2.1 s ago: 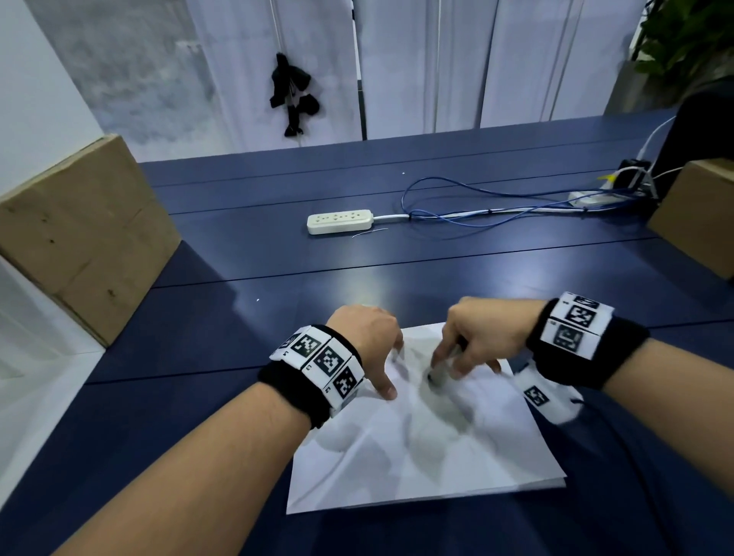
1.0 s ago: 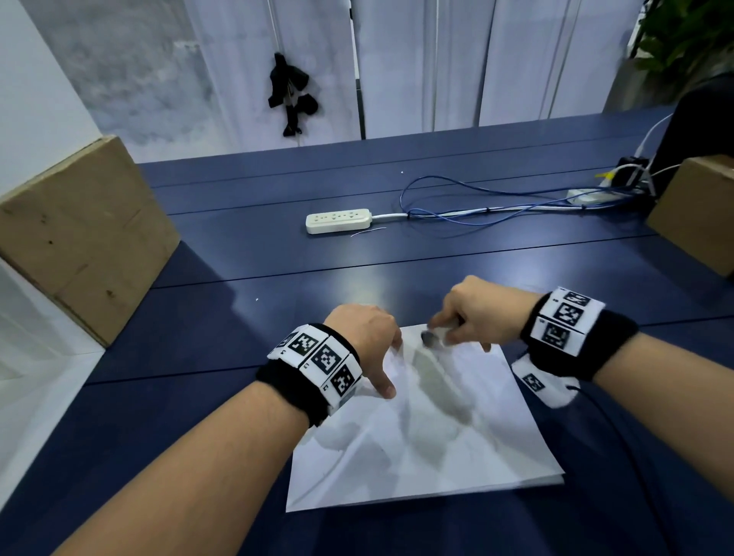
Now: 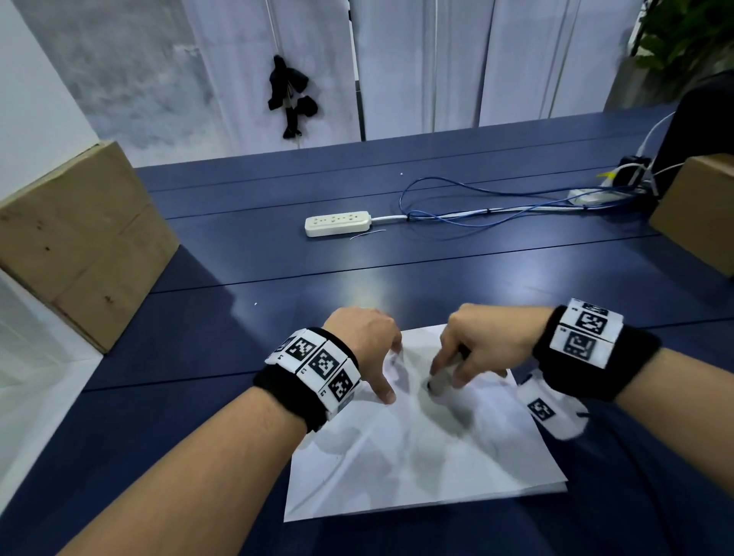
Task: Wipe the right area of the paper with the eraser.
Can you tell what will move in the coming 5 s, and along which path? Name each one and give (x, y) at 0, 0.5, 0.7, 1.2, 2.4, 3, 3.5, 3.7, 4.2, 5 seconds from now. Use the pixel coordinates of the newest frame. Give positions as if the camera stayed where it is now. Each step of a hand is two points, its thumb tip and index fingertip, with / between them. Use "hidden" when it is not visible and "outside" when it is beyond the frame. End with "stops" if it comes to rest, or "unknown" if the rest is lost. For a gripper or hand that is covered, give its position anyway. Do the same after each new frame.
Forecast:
small white eraser with dark tip: (438, 382) (434, 354) (433, 334) (429, 342) (442, 355) (439, 344) (449, 374) (443, 344) (444, 321) (448, 335)
left hand: (395, 399)/(395, 348) (396, 398)/(396, 350) (395, 398)/(396, 348) (396, 397)/(419, 337) (396, 397)/(418, 330) (396, 397)/(417, 329) (395, 396)/(416, 328) (396, 398)/(415, 333) stops
right hand: (456, 381)/(431, 375) (447, 353)/(429, 349) (442, 336)/(433, 336) (434, 349)/(414, 341) (454, 359)/(440, 359) (448, 347)/(442, 352) (464, 375)/(440, 368) (455, 345)/(440, 346) (437, 328)/(440, 330) (447, 343)/(444, 339)

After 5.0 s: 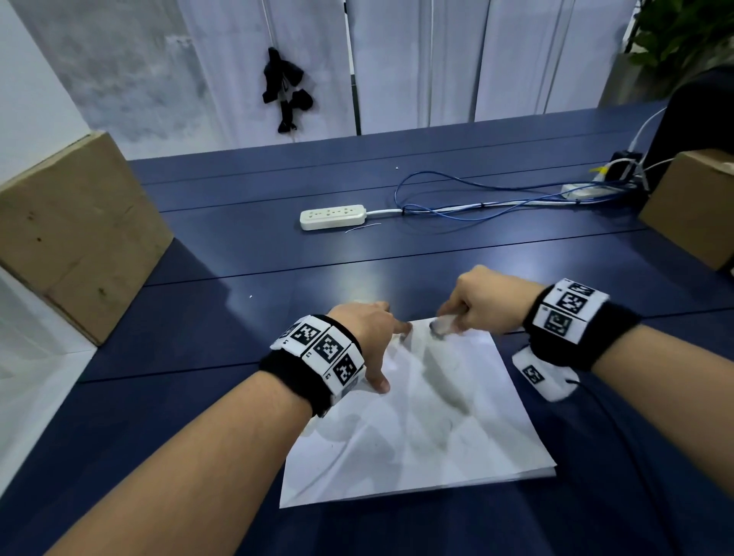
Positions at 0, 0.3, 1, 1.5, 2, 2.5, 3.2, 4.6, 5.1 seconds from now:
small white eraser with dark tip: (442, 326) (453, 371) (448, 342) (466, 372) (458, 359) (456, 327) (456, 358) stops
left hand: (389, 388)/(409, 327) (387, 388)/(410, 321) (388, 388)/(410, 325) (388, 389)/(409, 322) (390, 386)/(410, 322) (390, 387)/(411, 326) (388, 390)/(410, 325) (385, 390)/(402, 327) (388, 452)/(392, 380)
right hand: (441, 333)/(438, 330) (473, 370)/(449, 368) (463, 349)/(448, 346) (481, 370)/(456, 370) (469, 358)/(453, 355) (452, 330)/(459, 328) (467, 359)/(452, 356) (474, 353)/(471, 362) (462, 357)/(483, 360)

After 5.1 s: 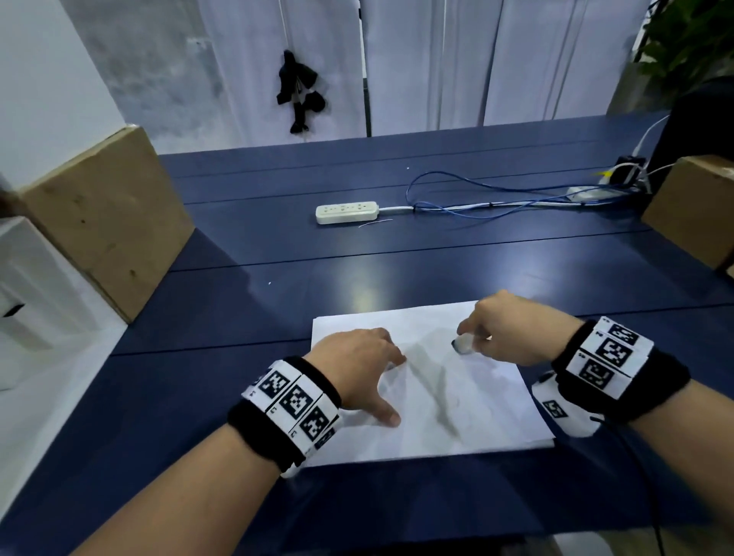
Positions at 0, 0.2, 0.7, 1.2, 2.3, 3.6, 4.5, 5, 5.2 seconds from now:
small white eraser with dark tip: (462, 343) (460, 349) (416, 395) (427, 429) (436, 354) (428, 371) (440, 413) (445, 361) (446, 431)
left hand: (400, 422)/(403, 360) (398, 423)/(401, 365) (401, 422)/(396, 369) (401, 423)/(396, 365) (401, 423)/(399, 365) (402, 425)/(402, 366) (423, 449)/(394, 371) stops
right hand: (470, 340)/(489, 343) (453, 351)/(473, 356) (418, 397)/(419, 397) (436, 429)/(431, 431) (436, 354)/(463, 361) (430, 373)/(446, 373) (447, 408)/(445, 402) (449, 358)/(454, 356) (456, 421)/(454, 420)

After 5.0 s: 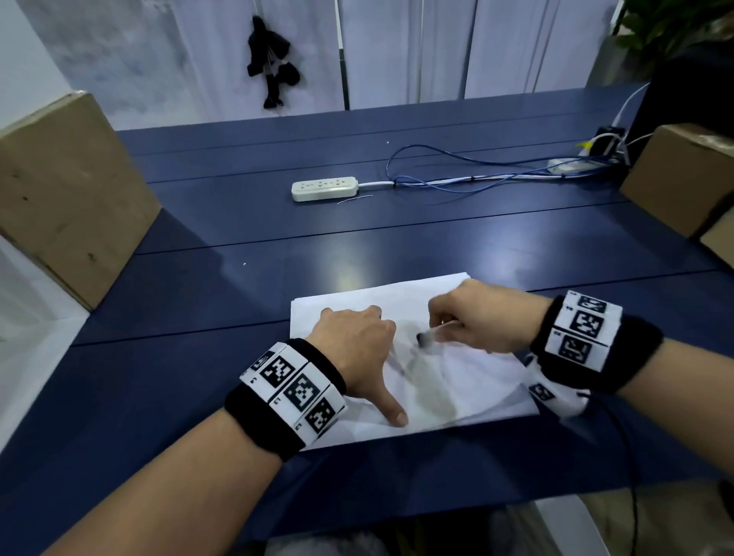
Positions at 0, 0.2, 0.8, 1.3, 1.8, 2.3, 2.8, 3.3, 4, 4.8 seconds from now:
small white eraser with dark tip: (428, 337) (430, 407) (434, 335) (433, 364) (437, 384) (433, 332) (438, 333) (439, 381) (439, 340) (441, 336)
left hand: (408, 426)/(379, 350) (406, 426)/(376, 350) (407, 425)/(377, 350) (407, 425)/(377, 350) (407, 425)/(380, 348) (407, 426)/(393, 348) (407, 426)/(394, 349) (407, 427)/(392, 347) (407, 426)/(402, 346) (412, 425)/(412, 349)
right hand: (432, 333)/(437, 332) (440, 396)/(438, 395) (438, 330)/(448, 330) (441, 357)/(442, 356) (439, 378)/(435, 378) (435, 329)/(439, 328) (442, 331)/(447, 333) (448, 386)/(449, 384) (454, 338)/(460, 341) (449, 333)/(464, 336)

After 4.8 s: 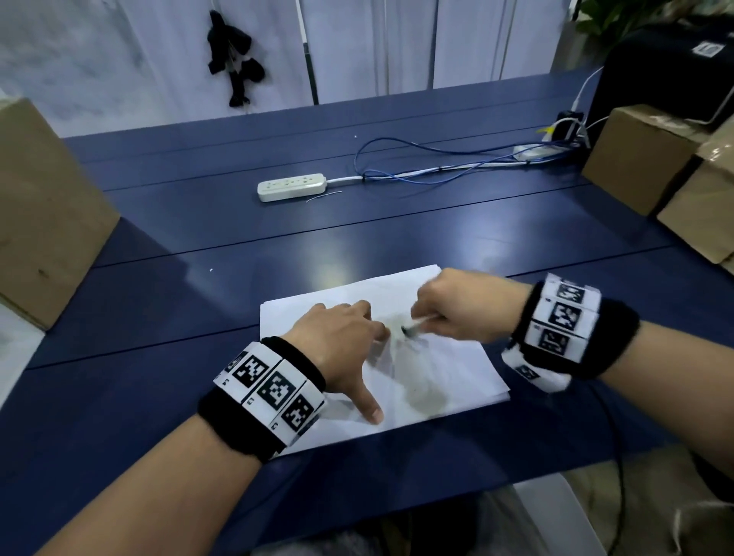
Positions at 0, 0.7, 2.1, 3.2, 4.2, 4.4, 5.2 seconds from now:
small white eraser with dark tip: (412, 329) (412, 349) (421, 369) (423, 321) (440, 383) (423, 334) (430, 358)
right hand: (419, 326)/(434, 328) (423, 344)/(432, 348) (434, 365)/(436, 367) (430, 320)/(440, 320) (443, 375)/(441, 374) (431, 330)/(438, 330) (436, 351)/(433, 349)

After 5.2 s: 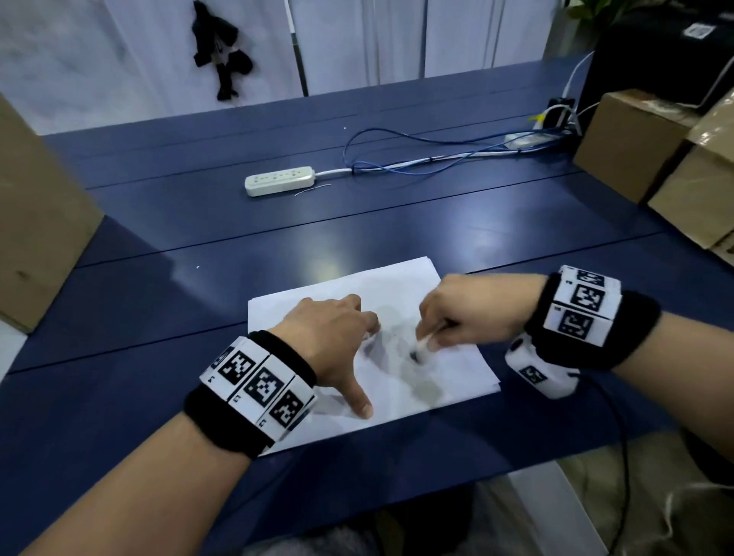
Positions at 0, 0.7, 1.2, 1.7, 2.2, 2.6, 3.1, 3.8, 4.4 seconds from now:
small white eraser with dark tip: (421, 351) (437, 382) (433, 376) (426, 334) (427, 324) (426, 323) (431, 336) stops
right hand: (426, 345)/(424, 342) (439, 374)/(436, 376) (440, 372)/(435, 374) (431, 329)/(435, 330) (426, 327)/(433, 324) (428, 322)/(432, 321) (442, 337)/(446, 338) (431, 330)/(441, 327) (435, 338)/(442, 333)

